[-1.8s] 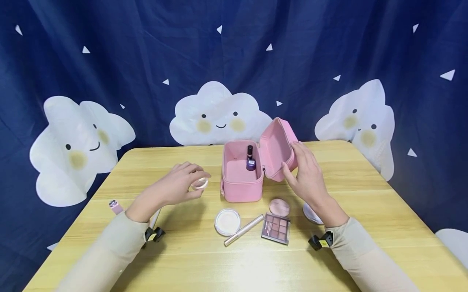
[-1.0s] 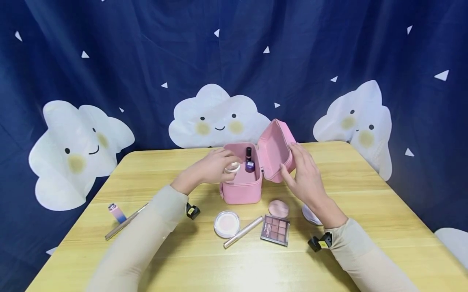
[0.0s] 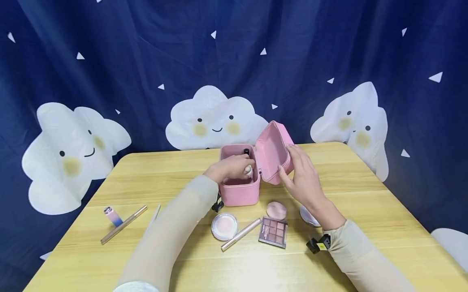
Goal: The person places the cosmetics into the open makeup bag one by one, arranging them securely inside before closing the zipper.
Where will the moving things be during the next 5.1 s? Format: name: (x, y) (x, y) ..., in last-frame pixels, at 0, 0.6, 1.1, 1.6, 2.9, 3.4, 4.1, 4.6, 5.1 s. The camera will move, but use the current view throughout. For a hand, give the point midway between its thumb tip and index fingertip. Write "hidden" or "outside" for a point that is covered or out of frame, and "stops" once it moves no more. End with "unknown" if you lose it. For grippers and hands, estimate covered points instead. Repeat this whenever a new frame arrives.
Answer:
left hand: (249, 173) (247, 174) (245, 174) (238, 167) (181, 182) (159, 193) (132, 196) (117, 199) (116, 206)

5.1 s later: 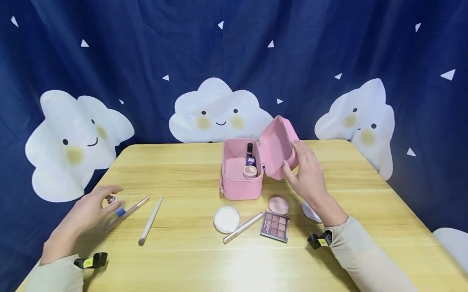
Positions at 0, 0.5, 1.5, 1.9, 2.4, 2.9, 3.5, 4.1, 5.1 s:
pink and blue lip gloss tube: (116, 206) (115, 207) (142, 191) (170, 179) (204, 164) (223, 155) (237, 150) (242, 151) (246, 153)
left hand: (120, 196) (119, 201) (140, 188) (169, 176) (202, 162) (222, 152) (237, 148) (242, 149) (246, 149)

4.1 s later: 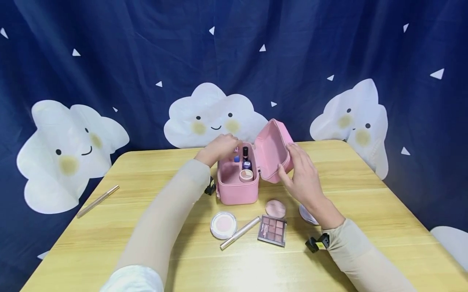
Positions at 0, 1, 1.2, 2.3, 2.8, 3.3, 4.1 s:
left hand: (237, 153) (242, 152) (237, 148) (198, 152) (153, 166) (130, 180) (105, 197)

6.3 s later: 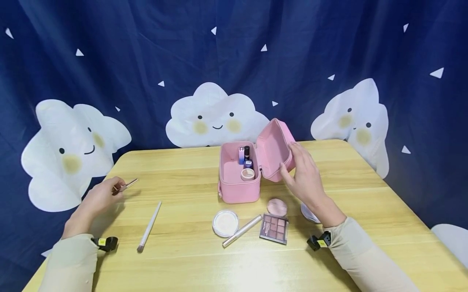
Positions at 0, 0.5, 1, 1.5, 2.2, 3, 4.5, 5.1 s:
slim gold eyebrow pencil: (121, 189) (131, 184) (152, 171) (183, 159) (211, 155) (228, 161) (237, 172) (236, 179)
left hand: (120, 192) (132, 185) (149, 173) (180, 161) (207, 155) (226, 160) (230, 168) (237, 178)

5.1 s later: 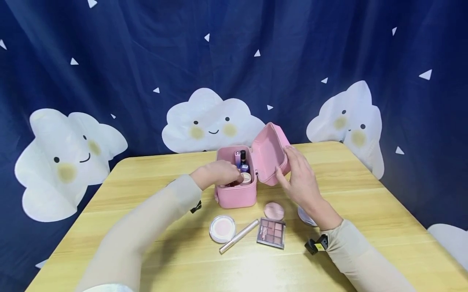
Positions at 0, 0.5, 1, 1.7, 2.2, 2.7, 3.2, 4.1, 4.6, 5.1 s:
slim gold eyebrow pencil: (232, 183) (226, 185) (221, 183) stops
white makeup brush: (144, 235) (144, 235) (144, 235) (144, 235) (144, 235) (144, 235) (144, 235) (148, 227) (149, 222) (162, 201)
left hand: (233, 183) (228, 186) (229, 179) (223, 188) (211, 204) (168, 215) (148, 218) (148, 226) (147, 225) (161, 204)

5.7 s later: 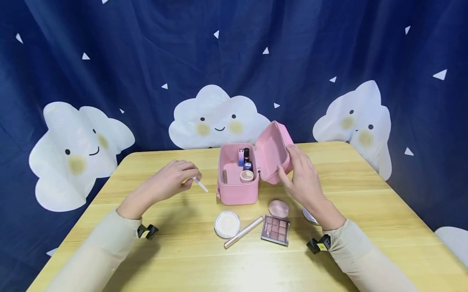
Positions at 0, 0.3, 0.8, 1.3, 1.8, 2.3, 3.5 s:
white makeup brush: (196, 179) (209, 175) (225, 170) (234, 174) (236, 177) hidden (231, 175)
left hand: (193, 180) (205, 173) (223, 168) (231, 173) (234, 177) (239, 180) (234, 191)

